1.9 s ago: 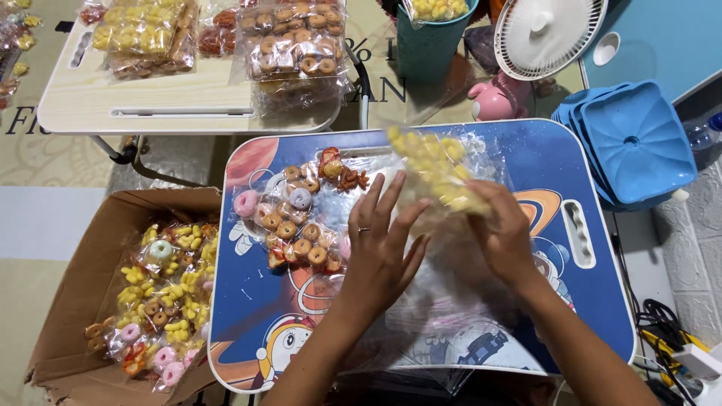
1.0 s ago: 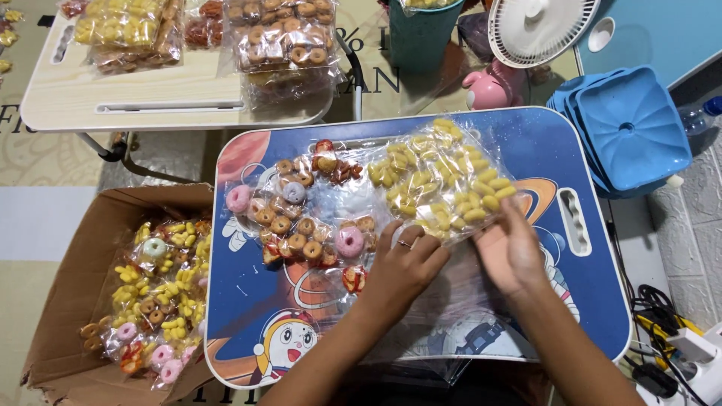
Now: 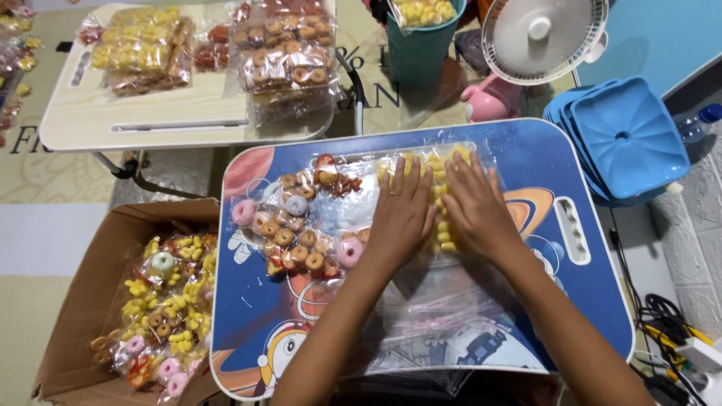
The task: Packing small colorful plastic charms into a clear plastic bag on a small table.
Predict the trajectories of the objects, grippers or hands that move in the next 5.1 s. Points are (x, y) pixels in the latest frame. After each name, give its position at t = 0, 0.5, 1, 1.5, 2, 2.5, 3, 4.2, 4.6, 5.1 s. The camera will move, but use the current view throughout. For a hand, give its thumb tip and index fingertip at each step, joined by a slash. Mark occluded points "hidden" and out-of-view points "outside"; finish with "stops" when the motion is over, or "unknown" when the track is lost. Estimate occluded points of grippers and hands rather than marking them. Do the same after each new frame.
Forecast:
clear bag packed with yellow banana charms: (435, 200) (434, 200) (434, 201) (434, 200) (434, 201) (434, 202) (436, 201) (437, 206) (440, 209) (418, 197)
left hand: (437, 205)/(430, 171) (434, 209)/(431, 172) (435, 210)/(431, 171) (435, 211)/(430, 172) (436, 210)/(431, 172) (436, 210)/(430, 174) (447, 249)/(449, 211) (413, 293)/(400, 262) (423, 245)/(430, 256) (392, 224)/(400, 210)
right hand: (442, 197)/(444, 165) (437, 202)/(435, 169) (439, 198)/(440, 166) (442, 200)/(440, 164) (441, 205)/(439, 170) (441, 206)/(437, 171) (478, 211)/(464, 171) (450, 243)/(446, 237) (447, 245)/(440, 245) (443, 269)/(455, 254)

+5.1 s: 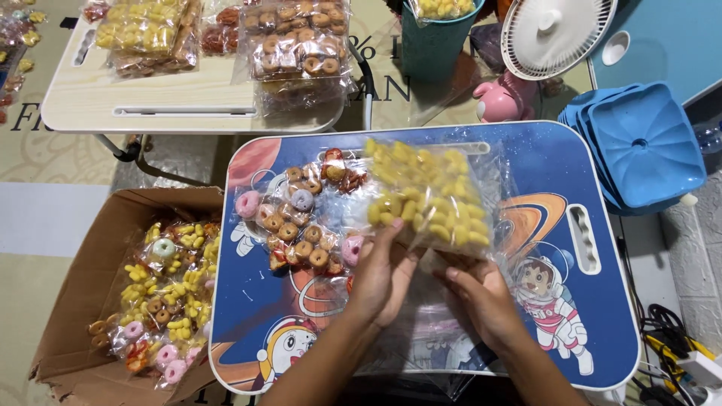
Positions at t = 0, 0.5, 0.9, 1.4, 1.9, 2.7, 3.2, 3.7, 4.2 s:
clear bag packed with yellow banana charms: (428, 195) outside (288, 21) (288, 22) (292, 26) (295, 21) (293, 34) stops
wrapped pink donut charm: (247, 204) (247, 204) hidden hidden hidden hidden hidden hidden (274, 219)
left hand: (401, 222)/(409, 208) (257, 11)/outside (259, 47)/(257, 55) (259, 42)/(248, 55) (243, 62)/(242, 70) (325, 45)/(307, 16) (324, 65)/(303, 14) (296, 236)/(283, 190) (244, 224)/(245, 192)
right hand: (448, 270)/(461, 255) (452, 266)/(453, 233) (449, 268)/(450, 234) (449, 266)/(447, 233) (448, 267)/(444, 235) (452, 263)/(462, 222) stops

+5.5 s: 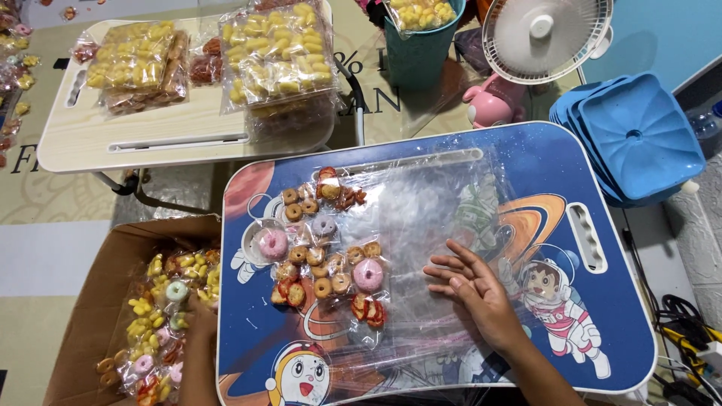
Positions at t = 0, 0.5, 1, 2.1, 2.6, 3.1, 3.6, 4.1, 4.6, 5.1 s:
handful of wrapped banana charms with a pink donut: (201, 300) (189, 307) (180, 242) (337, 233) (328, 241) stops
handful of wrapped pink donut and mixed charms: (152, 370) (152, 370) (152, 370) (152, 370) (152, 370) (152, 370) (171, 369) (172, 371) (161, 376) (62, 355)
left hand: (225, 308)/(192, 294) (201, 309)/(190, 303) (215, 234)/(174, 211) (358, 263)/(329, 173) (185, 299)/(124, 292) (188, 340)/(143, 362) (204, 350)/(158, 372) (196, 357)/(148, 369) (173, 364)/(139, 371) (80, 331)/(34, 344)
right hand: (453, 277)/(447, 241) (452, 277)/(446, 242) (453, 277)/(447, 243) (452, 277)/(444, 245) (452, 274)/(444, 244) (452, 275)/(444, 245) (454, 274)/(459, 233) stops

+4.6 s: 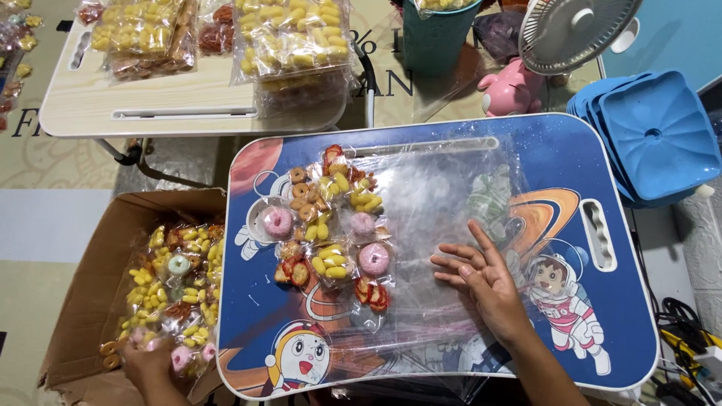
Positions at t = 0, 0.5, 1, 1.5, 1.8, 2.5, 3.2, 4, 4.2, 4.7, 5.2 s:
handful of wrapped pink donut and mixed charms: (160, 350) (62, 325) (292, 216) (335, 230) (328, 242) (357, 237) stops
handful of wrapped banana, cookie and green donut charms: hidden hidden hidden hidden hidden (183, 273) (183, 273) (183, 267) (183, 269) (189, 260) (192, 258)
left hand: (172, 338)/(138, 342) (81, 301)/(34, 311) (310, 205)/(301, 160) (354, 214)/(346, 174) (347, 238)/(345, 198) (161, 206)/(114, 197) (196, 295)/(119, 306) (217, 280)/(192, 259) (214, 280)/(187, 257) (222, 260)/(185, 252) (229, 266)/(195, 261)

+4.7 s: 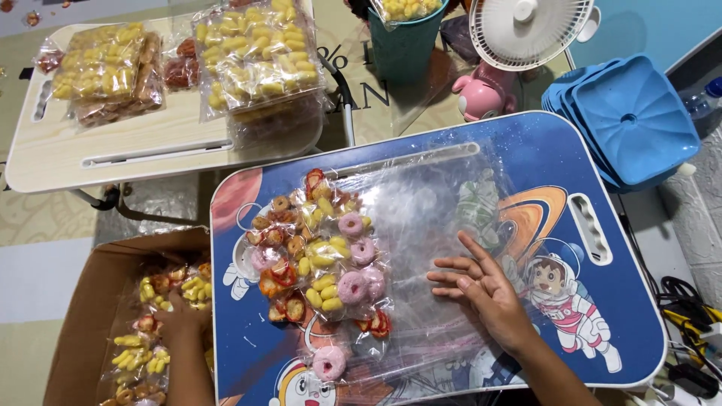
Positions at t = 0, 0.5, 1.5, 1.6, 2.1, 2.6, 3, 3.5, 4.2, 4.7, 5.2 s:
handful of wrapped banana, cookie and green donut charms: (178, 307) (181, 305) (112, 337) (106, 343) (169, 283) (320, 251) (333, 255) (334, 259) (332, 257) (324, 261) (322, 259)
left hand: (215, 298)/(175, 295) (222, 304)/(186, 304) (147, 332)/(96, 337) (143, 334)/(91, 338) (219, 331)/(203, 279) (294, 307)/(309, 256) (303, 312)/(321, 245) (341, 294)/(318, 205) (342, 282)/(319, 224) (333, 328)/(294, 252) (447, 379)/(464, 333)
right hand: (462, 278)/(461, 234) (461, 277)/(459, 233) (476, 266)/(483, 226) (475, 266)/(482, 226) (472, 267)/(476, 226) (470, 268)/(473, 227) (470, 268)/(472, 227) (470, 270)/(472, 227) (470, 269)/(470, 228) (472, 269)/(472, 229) (508, 252)/(483, 228)

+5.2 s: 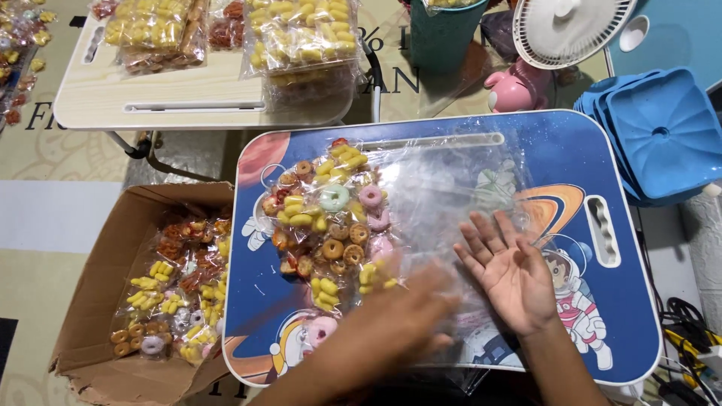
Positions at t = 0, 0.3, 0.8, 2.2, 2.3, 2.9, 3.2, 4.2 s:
handful of wrapped banana, cookie and green donut charms: (336, 223) (336, 223) (336, 223) (324, 228) stops
small packet of yellow banana charms: (298, 212) (298, 212) (298, 212) (298, 212) (298, 212) (251, 203) (253, 202) (239, 214)
left hand: (441, 344)/(463, 304) (461, 311)/(457, 299) (468, 331)/(471, 315) (356, 295)/(377, 272) (358, 293)/(379, 272) (250, 212)/(233, 192) (258, 211)/(232, 203) (204, 225)/(135, 195)
right hand: (518, 236)/(497, 213) (523, 228)/(499, 204) (448, 204)/(444, 174) (419, 227)/(426, 181) stops

